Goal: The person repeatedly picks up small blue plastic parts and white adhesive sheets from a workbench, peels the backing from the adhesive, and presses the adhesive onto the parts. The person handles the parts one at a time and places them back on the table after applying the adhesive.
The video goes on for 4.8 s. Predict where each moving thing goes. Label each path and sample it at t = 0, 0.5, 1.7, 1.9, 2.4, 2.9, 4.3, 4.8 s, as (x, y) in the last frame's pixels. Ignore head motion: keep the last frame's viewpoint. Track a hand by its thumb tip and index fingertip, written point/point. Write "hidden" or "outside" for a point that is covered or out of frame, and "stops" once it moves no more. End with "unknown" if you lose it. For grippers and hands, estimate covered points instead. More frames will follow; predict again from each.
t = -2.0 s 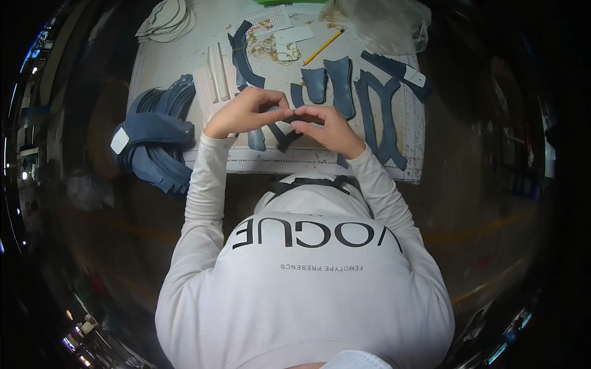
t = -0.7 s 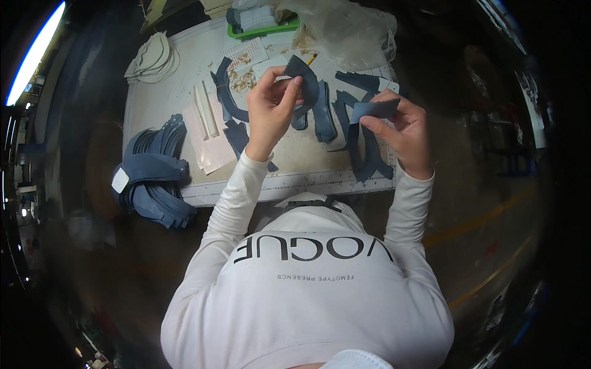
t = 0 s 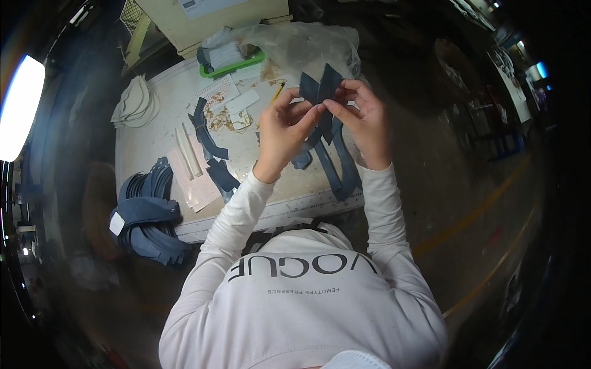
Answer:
blue Y-shaped piece: (328, 97) (350, 148) (338, 137) (332, 149) stops
narrow blue strip: hidden hidden hidden hidden (221, 178) (243, 168) (322, 155) (312, 156)
left hand: (320, 106)/(309, 98) (336, 122)/(332, 118) (324, 153)/(321, 152) (249, 143)/(251, 145) (214, 179)/(212, 182) (231, 159)/(237, 157) (310, 150)/(328, 141) (206, 174)/(204, 178)
right hand: (328, 101)/(331, 88) (349, 163)/(348, 155) (339, 153)/(344, 139) (332, 150)/(336, 134) (235, 187)/(228, 171) (251, 174)/(249, 167) (325, 177)/(332, 163) (269, 173)/(264, 168)

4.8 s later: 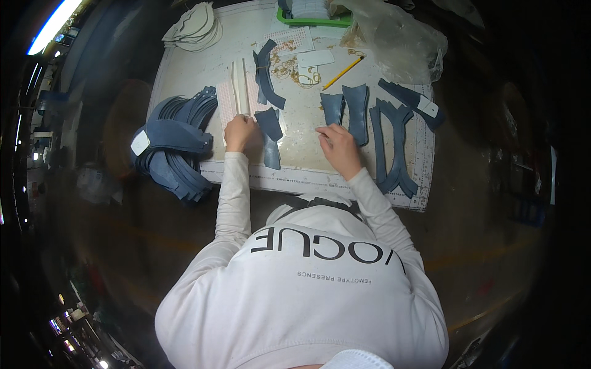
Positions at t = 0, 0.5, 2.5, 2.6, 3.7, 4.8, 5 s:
banded bundle of blue pieces: (263, 76) (263, 76) (267, 100) (262, 100) (276, 136) hidden hidden
wide blue flared piece: (270, 132) (273, 133) (357, 111) stops
blue Y-shaped piece: hidden hidden hidden hidden hidden (304, 122) (314, 128)
left hand: (251, 117)/(247, 121) (261, 121)/(263, 133) (259, 70)/(275, 79) (250, 69)/(266, 78) (258, 101)/(266, 104) (295, 163)/(286, 164) (289, 152)/(298, 152)
right hand: (321, 139)/(319, 132) (283, 126)/(281, 121) (276, 122)/(280, 116) (275, 130)/(280, 124) (308, 111)/(306, 101) (325, 162)/(316, 143) (335, 144)/(322, 129)

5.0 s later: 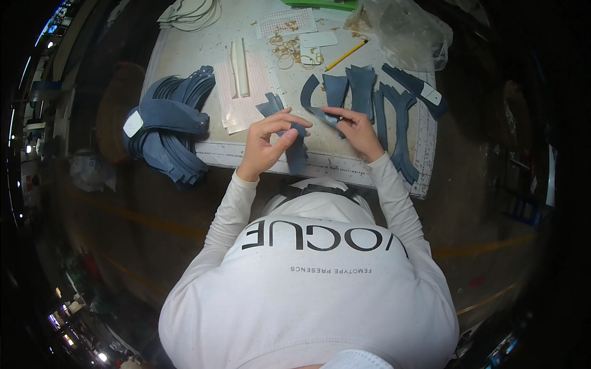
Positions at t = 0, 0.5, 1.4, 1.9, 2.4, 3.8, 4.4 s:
blue Y-shaped piece: (316, 109) (338, 118) (302, 122) (299, 119) (378, 121) (401, 131) (401, 131)
narrow blue strip: hidden hidden hidden hidden hidden (285, 124) (310, 120)
left hand: (292, 131)/(301, 132) (303, 103)/(317, 119) (282, 95)/(283, 86) (291, 124)/(292, 137) (360, 93)/(356, 95) (265, 113)/(260, 118) (300, 99)/(303, 102)
right hand: (338, 126)/(324, 110) (333, 109)/(323, 96) (316, 136)/(318, 127) (301, 129)/(302, 114) (382, 141)/(383, 134) (297, 124)/(300, 115) (312, 121)/(313, 117)

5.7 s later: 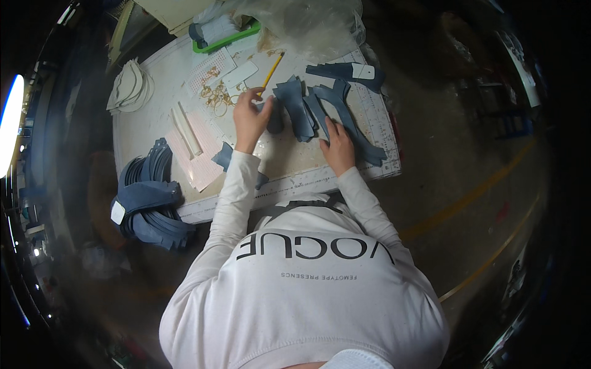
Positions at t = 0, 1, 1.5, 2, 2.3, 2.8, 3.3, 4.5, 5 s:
wide blue flared piece: (231, 161) (256, 127) (291, 106) stops
small blue tapered piece: hidden (237, 165) (244, 167) (270, 114) hidden hidden hidden hidden hidden
stack of small blue tapered pieces: (274, 118) (274, 118) (274, 118) (274, 118) (269, 110) (246, 112) (253, 138) (250, 139) (247, 139)
pink-white sticker sheet: (196, 152) (196, 152) (196, 152) (196, 152) (196, 152) (196, 152) (196, 152) (202, 151) (178, 167)
left hand: (269, 100)/(260, 92) (224, 142)/(217, 138) (241, 170)/(229, 161) (258, 124)/(257, 122) (276, 120)/(262, 119) (252, 121)/(238, 109) (262, 145)/(253, 129) (192, 166)/(186, 170) (162, 167)/(159, 168)
right hand: (326, 137)/(329, 121) (268, 131)/(272, 123) (293, 116)/(291, 101) (273, 112)/(278, 105) (278, 117)/(284, 93) (271, 111)/(274, 97) (260, 131)/(255, 112) (271, 133)/(264, 123) (272, 122)/(264, 114)

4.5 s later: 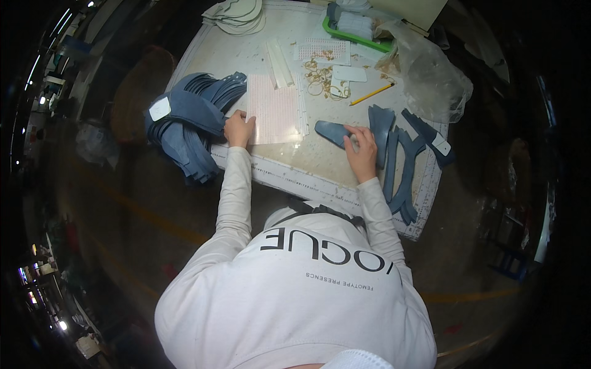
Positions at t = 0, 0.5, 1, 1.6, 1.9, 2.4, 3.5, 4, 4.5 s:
pink-white sticker sheet: (272, 111) (251, 109) (289, 122) (293, 123) (286, 141) (330, 174) (287, 123) (291, 125) (292, 125)
left hand: (252, 116)/(243, 115) (232, 98)/(228, 97) (296, 148)/(291, 135) (290, 155)/(287, 150) (278, 136)/(274, 127) (310, 144)/(312, 139) (306, 147)/(311, 149) (314, 148)/(317, 147) (313, 146)/(317, 148)
right hand: (346, 139)/(346, 128) (358, 132)/(356, 122) (320, 155)/(314, 136) (315, 146)/(306, 131) (323, 141)/(316, 128) (334, 143)/(333, 141) (319, 148)/(320, 141) (325, 149)/(326, 145) (323, 148)/(322, 135)

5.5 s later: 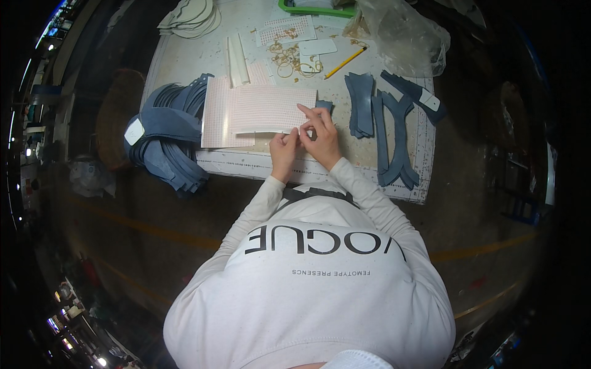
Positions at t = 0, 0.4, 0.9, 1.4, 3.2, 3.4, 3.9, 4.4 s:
stack of small blue tapered pieces: (323, 107) (323, 107) (310, 110) (321, 112) (320, 111) stops
pink-white sticker sheet: (273, 112) (272, 110) (252, 113) stops
left hand: (294, 128)/(297, 132) (290, 129)/(294, 133) (273, 128)/(283, 136) (315, 121)/(316, 109) (311, 122)/(314, 112) (314, 121)/(314, 111) stops
right hand: (304, 131)/(297, 107) (297, 129)/(285, 106) (308, 120)/(306, 100) (323, 116)/(326, 114) (330, 113)/(330, 102) (325, 115)/(324, 100) (328, 110)/(331, 99) (329, 113)/(331, 80)

